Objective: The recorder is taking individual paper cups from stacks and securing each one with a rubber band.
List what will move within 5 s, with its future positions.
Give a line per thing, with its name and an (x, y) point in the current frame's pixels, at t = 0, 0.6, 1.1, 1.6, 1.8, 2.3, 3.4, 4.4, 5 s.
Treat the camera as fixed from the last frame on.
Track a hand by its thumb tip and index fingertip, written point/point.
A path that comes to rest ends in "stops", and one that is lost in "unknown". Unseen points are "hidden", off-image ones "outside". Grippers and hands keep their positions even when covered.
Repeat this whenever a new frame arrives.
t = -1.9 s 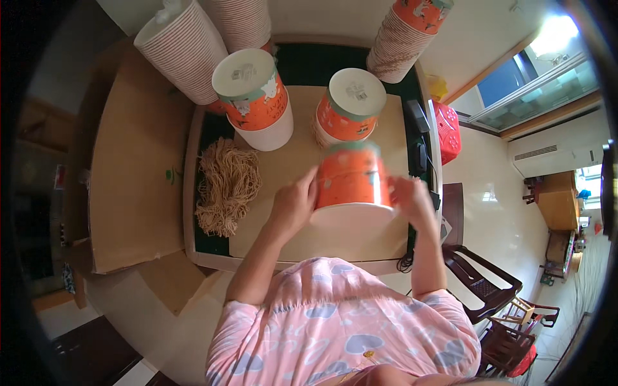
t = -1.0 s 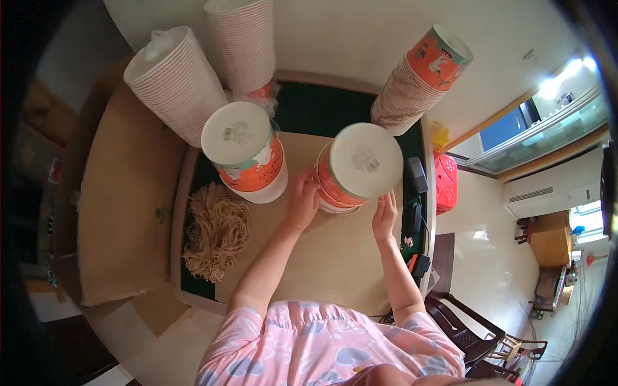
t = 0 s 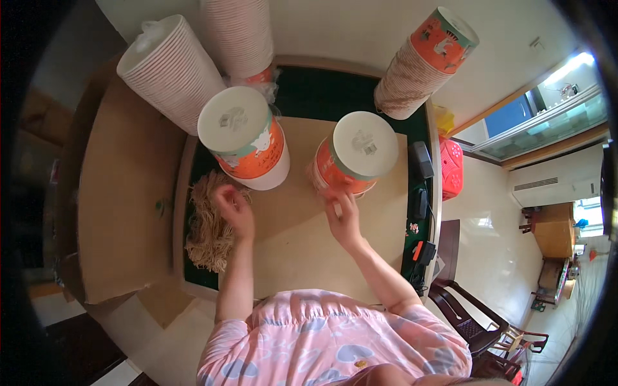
orange and green paper cup: (241, 131) (244, 128) (244, 123) (226, 109) (208, 163) (311, 245) (312, 251) (300, 254) (298, 256)
thin tan string: hidden hidden hidden hidden hidden hidden (310, 302) (371, 275) (359, 283)
left hand: (234, 193)/(230, 186) (216, 153)/(221, 152) (215, 146)/(217, 148) (198, 137)/(201, 140) (184, 157)/(183, 143) (232, 211)/(228, 214) (296, 317)/(293, 314) (309, 280)/(311, 271) (327, 294)/(333, 288)
right hand: (332, 202)/(329, 193) (286, 148)/(283, 150) (286, 143)/(285, 148) (285, 130)/(283, 135) (294, 158)/(288, 159) (335, 274)/(333, 271) (327, 270)/(318, 277) (341, 279)/(336, 279) (335, 298)/(331, 296)

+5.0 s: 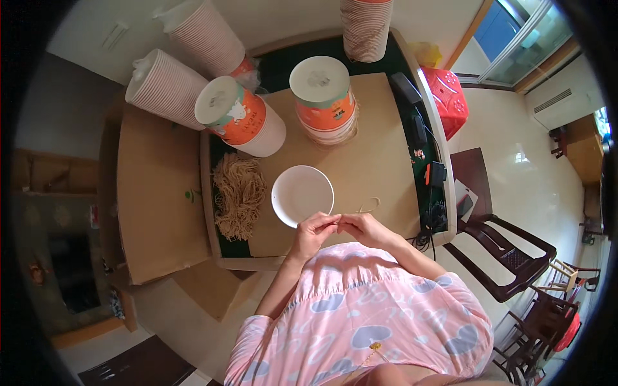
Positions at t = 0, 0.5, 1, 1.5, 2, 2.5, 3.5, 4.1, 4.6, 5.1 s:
thin tan string: (363, 209) (373, 204) (373, 201) (372, 206) (374, 204) (343, 199) (342, 196) (346, 213) stops
left hand: (335, 227)/(339, 218) (332, 217)/(332, 224) (333, 211)/(329, 210) (318, 206)/(319, 190) (326, 206)/(327, 192) (336, 199)/(336, 199) (340, 199)/(337, 186) (342, 197)/(343, 190) (344, 195)/(343, 196) (334, 189)/(336, 194)
right hand: (343, 228)/(340, 228) (340, 222)/(340, 218) (341, 209)/(343, 210) (327, 197)/(328, 194) (332, 197)/(334, 194) (348, 198)/(347, 195) (342, 198)/(339, 188) (341, 195)/(341, 188) (340, 194)/(336, 187) (344, 195)/(346, 192)

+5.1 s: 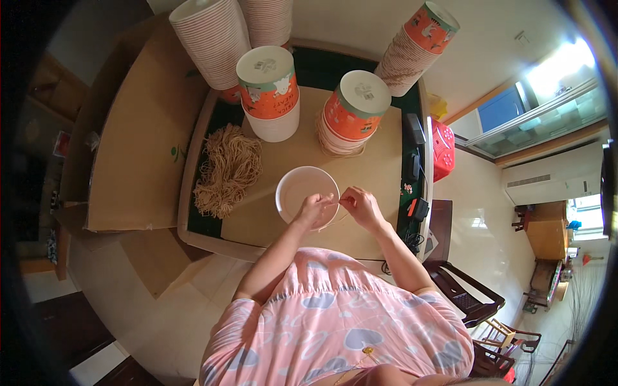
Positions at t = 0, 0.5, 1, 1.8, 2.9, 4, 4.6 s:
orange and green paper cup: (307, 197) (308, 197) (297, 200) (297, 203) stops
thin tan string: (337, 218) (326, 223) (329, 221) (329, 209) (326, 207) (319, 210) (315, 212)
left hand: (329, 195)/(329, 200) (330, 204)/(325, 210) (329, 208)/(328, 207) (326, 211)/(326, 209) (323, 209)/(322, 208) (318, 212)/(318, 208) (313, 212)/(310, 206)
right hand: (341, 203)/(343, 201) (333, 214)/(333, 211) (335, 207)/(335, 207) (330, 211)/(328, 207) (328, 208)/(328, 209) (325, 211)/(324, 211) (322, 213)/(321, 210)

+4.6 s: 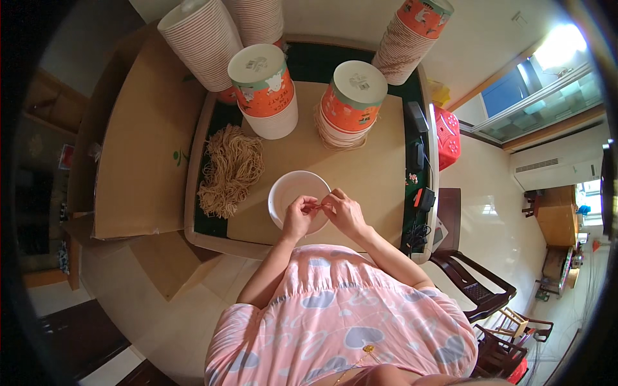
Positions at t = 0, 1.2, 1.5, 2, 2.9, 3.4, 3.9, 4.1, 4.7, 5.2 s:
orange and green paper cup: (299, 201) (302, 201) (301, 200) (300, 201) (332, 188) (331, 189) (315, 185) (318, 186) (315, 186) (312, 187)
thin tan string: (320, 207) (319, 205) (321, 205) (333, 217) (336, 177) (345, 187) (300, 179) (303, 181) (302, 182) (298, 183)
left hand: (317, 207)/(315, 201) (312, 204)/(311, 205) (316, 205)/(316, 206) (333, 222)/(331, 227) (307, 202)/(316, 198) (304, 206)/(312, 198) (322, 196)/(322, 193) (321, 197)/(323, 192) unknown
right hand: (326, 208)/(325, 205) (325, 208)/(327, 205) (328, 209)/(327, 205) (334, 209)/(335, 207) (354, 163)/(352, 161) (347, 211)/(343, 208) (348, 201)/(347, 182) (339, 201)/(337, 194) (340, 193)/(343, 190) (339, 193)/(342, 191)

